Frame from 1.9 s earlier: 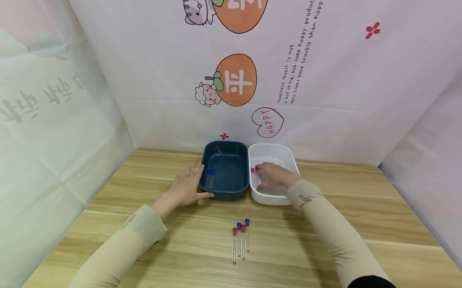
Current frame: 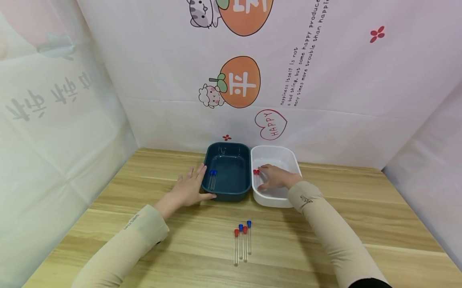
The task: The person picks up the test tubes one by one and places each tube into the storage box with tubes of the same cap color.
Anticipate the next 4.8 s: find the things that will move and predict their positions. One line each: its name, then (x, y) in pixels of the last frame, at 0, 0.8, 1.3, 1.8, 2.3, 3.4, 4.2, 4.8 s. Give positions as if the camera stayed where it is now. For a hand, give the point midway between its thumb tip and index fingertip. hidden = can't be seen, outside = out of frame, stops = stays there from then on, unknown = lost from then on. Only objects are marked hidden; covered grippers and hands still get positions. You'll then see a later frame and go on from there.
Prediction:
right hand: (263, 178) (270, 173) (273, 173) (274, 175) (276, 180) (270, 209) (259, 225) (254, 233)

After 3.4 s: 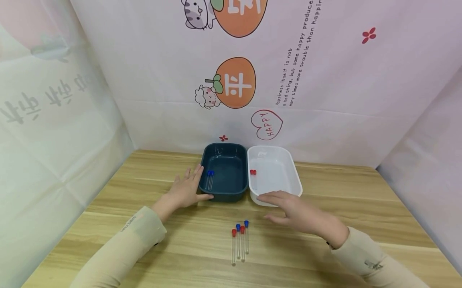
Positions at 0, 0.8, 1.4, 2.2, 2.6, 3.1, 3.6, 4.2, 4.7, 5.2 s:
blue-capped test tube: (247, 237) (247, 237) (247, 237) (247, 237) (247, 236) (248, 236) (250, 228) (249, 221) (249, 208) (249, 198)
right hand: (266, 209) (256, 224) (251, 233) (248, 234) (250, 234) (250, 235) (253, 227) (252, 219) (252, 207) (253, 196)

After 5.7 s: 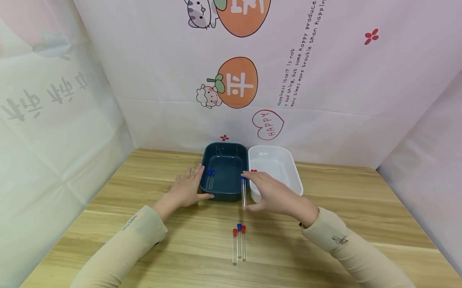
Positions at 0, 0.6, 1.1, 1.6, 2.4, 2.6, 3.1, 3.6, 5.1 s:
blue-capped test tube: (244, 192) (233, 186) (225, 181) (221, 174) (221, 174) (220, 175) (219, 177) (218, 178) (214, 181)
right hand: (248, 191) (237, 185) (229, 180) (225, 175) (225, 173) (224, 174) (222, 177) (222, 178) (219, 179)

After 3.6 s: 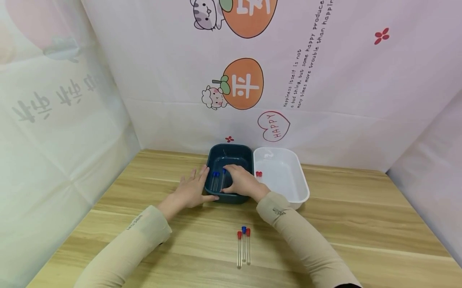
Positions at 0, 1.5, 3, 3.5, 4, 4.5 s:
right hand: (226, 179) (224, 180) (224, 182) (226, 176) (228, 170) (233, 170)

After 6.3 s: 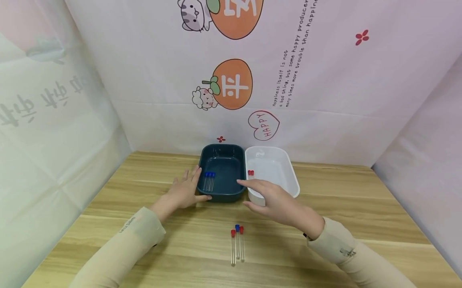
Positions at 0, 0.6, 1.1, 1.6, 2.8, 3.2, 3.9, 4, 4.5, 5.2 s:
red-capped test tube: (242, 243) (242, 243) (242, 243) (242, 243) (243, 244) (243, 242) (243, 234) (244, 232) (246, 223) (253, 206)
right hand: (245, 193) (248, 213) (249, 228) (246, 233) (244, 241) (244, 240) (247, 230) (247, 229) (249, 220) (257, 203)

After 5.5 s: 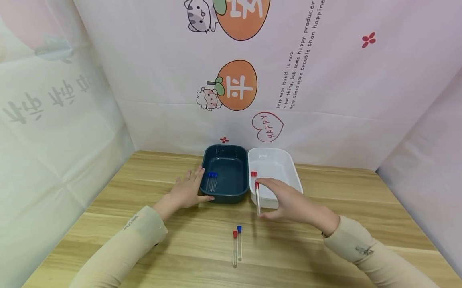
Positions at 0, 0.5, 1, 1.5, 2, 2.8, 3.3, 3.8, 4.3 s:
red-capped test tube: (258, 199) (262, 190) (263, 180) (263, 174) (263, 177) (262, 179) (263, 180) stops
right hand: (262, 198) (267, 189) (267, 180) (268, 174) (267, 177) (266, 179) stops

